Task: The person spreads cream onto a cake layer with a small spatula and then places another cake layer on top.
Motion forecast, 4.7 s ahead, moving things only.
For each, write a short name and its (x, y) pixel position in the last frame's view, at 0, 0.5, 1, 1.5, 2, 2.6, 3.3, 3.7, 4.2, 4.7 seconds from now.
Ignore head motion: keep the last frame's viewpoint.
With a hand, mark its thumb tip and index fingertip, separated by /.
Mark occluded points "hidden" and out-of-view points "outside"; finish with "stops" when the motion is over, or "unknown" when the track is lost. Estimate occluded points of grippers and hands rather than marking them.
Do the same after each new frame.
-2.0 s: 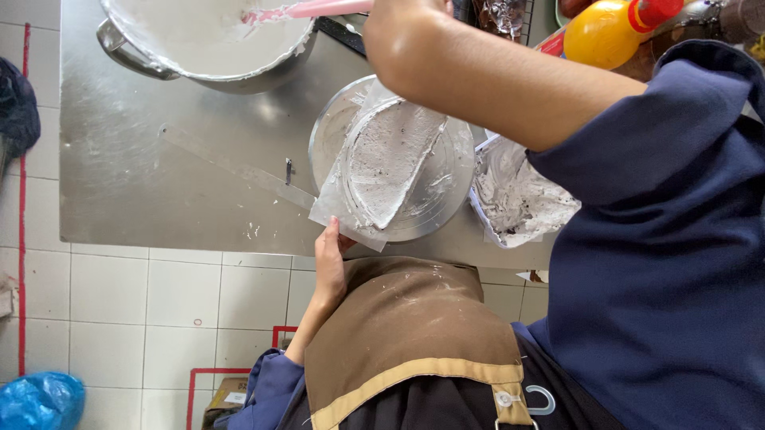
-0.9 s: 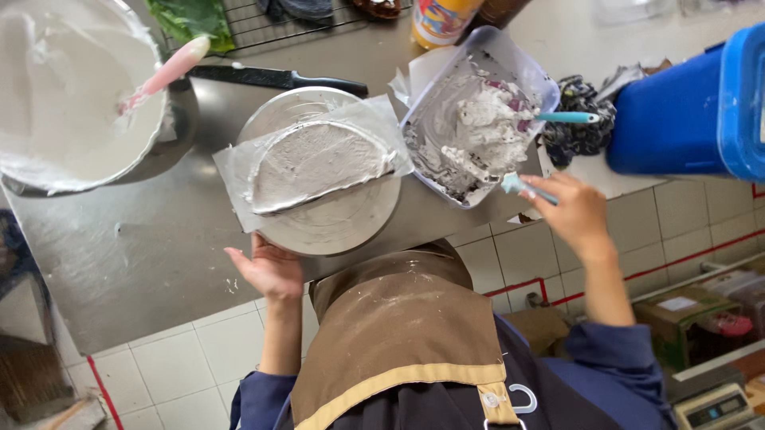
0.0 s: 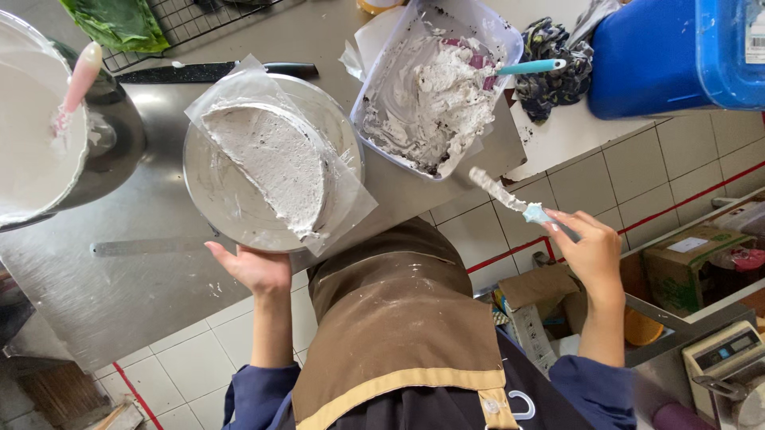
small offset spatula with light blue handle: (533, 213) (485, 204) (514, 177) (428, 226) (432, 231) (415, 231) (397, 201) (446, 188) (490, 162) (486, 147)
left hand: (207, 245)/(244, 205) (202, 234)/(225, 199) (233, 245)/(250, 214) (275, 252)/(296, 225) (299, 245)/(338, 234) (324, 234)/(354, 220) (328, 231)/(354, 213) (304, 246)/(320, 240) (249, 251)/(266, 251) (252, 251)/(278, 234)
right hand: (547, 226)/(551, 210) (499, 221)/(486, 223) (536, 191)/(529, 188) (450, 242)/(441, 220) (452, 246)/(445, 227) (434, 248)/(430, 228) (417, 216)/(413, 201) (472, 202)/(468, 191) (516, 167)/(517, 165) (512, 143)/(516, 146)

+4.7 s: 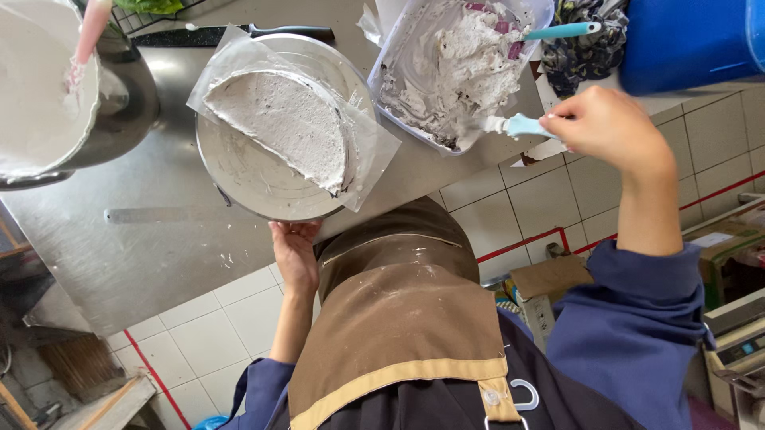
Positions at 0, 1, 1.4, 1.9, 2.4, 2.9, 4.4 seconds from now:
small offset spatula with light blue handle: (516, 124) (535, 125) (480, 156) (346, 207) (331, 201) (300, 214) (296, 219)
half-round cream-covered cake on paper: (286, 124) (297, 126) (300, 125) (303, 106) (299, 107) stops
left hand: (268, 223)/(295, 208) (269, 223)/(287, 215) (246, 215)/(268, 201) (255, 199)/(264, 188) (255, 199)/(266, 191) (258, 199)/(271, 194) (263, 200)/(275, 200)
right hand: (546, 120)/(549, 124) (566, 125)/(558, 137) (508, 173)/(491, 154) (382, 203)/(340, 197) (349, 205)/(350, 185) (326, 217)/(304, 196) (322, 224)/(324, 202)

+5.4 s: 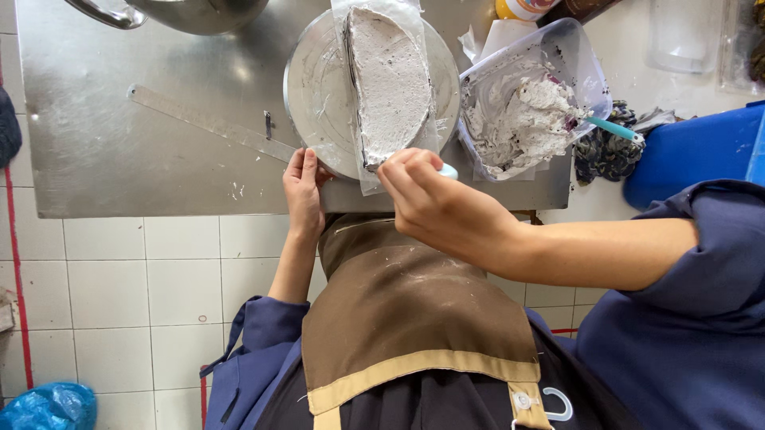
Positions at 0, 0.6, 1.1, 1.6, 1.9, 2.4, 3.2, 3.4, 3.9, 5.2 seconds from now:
small offset spatula with light blue handle: (440, 171) (467, 169) (461, 163) (441, 172) (429, 179) (407, 189) (496, 166) (618, 146) (518, 192) (507, 185)
round metal cake turntable: (372, 93) (373, 93) (375, 101) (372, 94) (376, 90) (378, 89) (378, 106) (379, 114) stops
half-round cream-covered cake on paper: (388, 87) (391, 87) (396, 97) (391, 45) (399, 69) (398, 84) (396, 101) (397, 112) (379, 127) (372, 127)
left hand: (309, 150)/(321, 153) (308, 150)/(319, 153) (305, 150)/(318, 155) (304, 145)/(316, 148) (306, 144)/(318, 146) (305, 142)/(318, 143) (302, 146)/(313, 152) (294, 142)/(303, 135) (272, 169)/(326, 163) (271, 161)/(325, 152)
right hand: (427, 174)/(439, 160) (437, 181)/(454, 169) (507, 160)/(491, 144) (393, 139)/(396, 136) (387, 177)/(386, 161) (400, 192)/(423, 195) (549, 182)/(528, 157) (651, 193)/(643, 151) (521, 210)/(531, 208) (436, 11)/outside

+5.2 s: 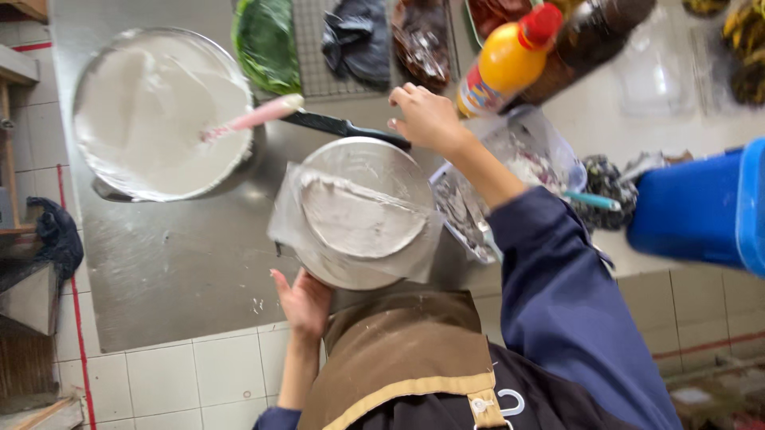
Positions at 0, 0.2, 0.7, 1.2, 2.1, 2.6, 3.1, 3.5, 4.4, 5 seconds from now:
thin black half-round cake layer: (350, 36) (350, 36) (357, 46) (365, 69) (349, 233) (378, 260) (352, 236) (355, 250) (354, 239) (357, 241)
left hand: (272, 271)/(319, 250) (264, 275)/(314, 254) (251, 263)/(294, 245) (270, 227)/(264, 209) (310, 245)/(339, 203) (325, 272)/(327, 258) (300, 256)/(295, 240) (307, 272)/(301, 256) (305, 260)/(296, 241) (311, 260)/(305, 242)
right hand: (390, 126)/(395, 105) (370, 76)/(368, 57) (347, 46)/(347, 41) (341, 57)/(342, 46) (392, 252)/(381, 242) (429, 252)/(426, 243) (403, 220)/(394, 219) (405, 237)/(399, 235) (405, 222)/(401, 220) (405, 224)/(406, 221)

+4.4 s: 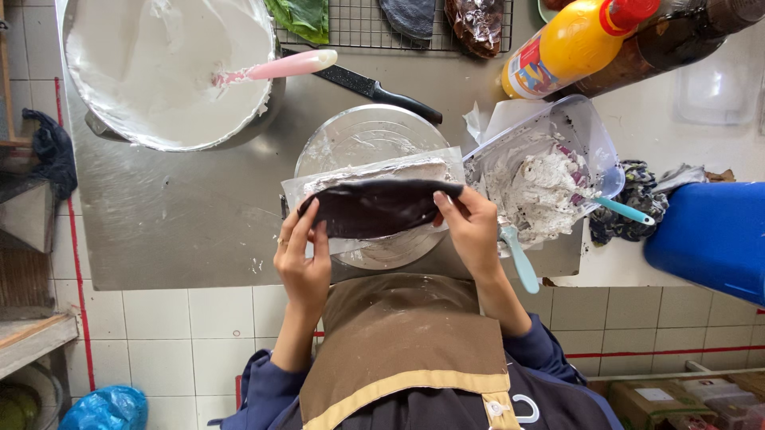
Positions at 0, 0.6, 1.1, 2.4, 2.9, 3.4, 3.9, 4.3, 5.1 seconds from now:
teal-handled scooping spatula: (606, 204) (606, 204) (606, 204) (606, 204) (606, 204) (606, 204) (606, 204) (594, 218) (568, 247)
left hand: (321, 223)/(314, 202) (328, 224)/(323, 204) (329, 219)/(319, 199) (327, 212)/(312, 182) (343, 220)/(335, 192) (379, 230)/(364, 190) (380, 230)/(363, 187) (426, 256)/(428, 218) (483, 246)/(476, 233)
right hand: (437, 195)/(432, 191) (435, 195)/(436, 192) (432, 186)/(445, 181) (436, 185)/(459, 178) (456, 157)/(471, 154) (385, 218)/(381, 180) (385, 214)/(387, 172) (613, 199)/(639, 183) (574, 258)/(574, 255)

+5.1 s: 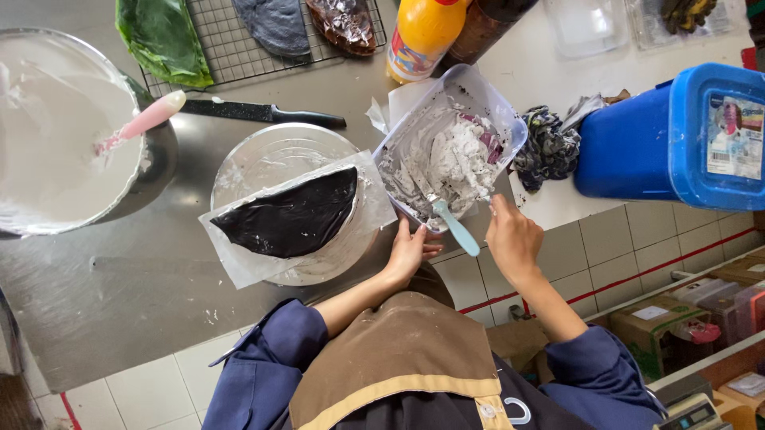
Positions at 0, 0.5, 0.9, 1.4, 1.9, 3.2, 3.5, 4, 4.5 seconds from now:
small offset spatula with light blue handle: (440, 208) (440, 208) (440, 208) (440, 208) (440, 208) (352, 226) (354, 222) (356, 236) (352, 264)
half-round cream-covered cake on paper: (295, 217) (295, 217) (295, 217) (295, 217) (297, 214) (308, 202) (305, 203) (314, 199) (312, 201)
thin black half-round cake layer: (294, 216) (294, 216) (294, 216) (294, 216) (299, 213) (313, 200) (311, 200) (319, 197) (318, 198)
teal-handled scooping spatula: (490, 201) (482, 205) (450, 202) (406, 198) (475, 187) stops
left hand: (423, 226)/(416, 216) (424, 225)/(421, 219) (417, 276)/(434, 262) (177, 262)/(185, 245) (204, 261)/(241, 242) (242, 284)/(289, 269) (241, 285)/(286, 266) (259, 282)/(306, 281) (264, 281)/(313, 270)
right hand: (494, 209)/(494, 206) (494, 209)/(493, 213) (457, 215)/(456, 209) (434, 206)/(428, 204) (453, 221)/(468, 213) (366, 245)/(360, 233) (366, 247)/(367, 242) (371, 249)/(369, 237) (367, 274)/(366, 262)

